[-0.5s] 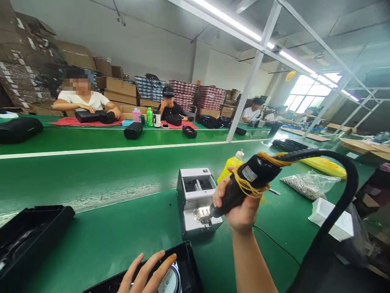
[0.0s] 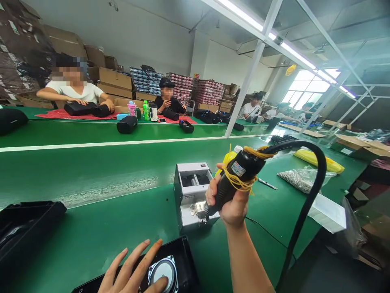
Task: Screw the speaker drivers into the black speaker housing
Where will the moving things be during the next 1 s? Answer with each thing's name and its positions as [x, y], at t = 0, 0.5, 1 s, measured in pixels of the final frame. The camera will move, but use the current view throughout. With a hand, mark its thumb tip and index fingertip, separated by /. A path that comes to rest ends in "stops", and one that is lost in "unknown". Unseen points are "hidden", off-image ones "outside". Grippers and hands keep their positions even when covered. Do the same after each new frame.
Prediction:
black electric screwdriver with yellow cord: [236, 176] [253, 189] [215, 223]
right hand: [246, 183]/[217, 167] [286, 199]/[230, 171] [226, 219]/[190, 214]

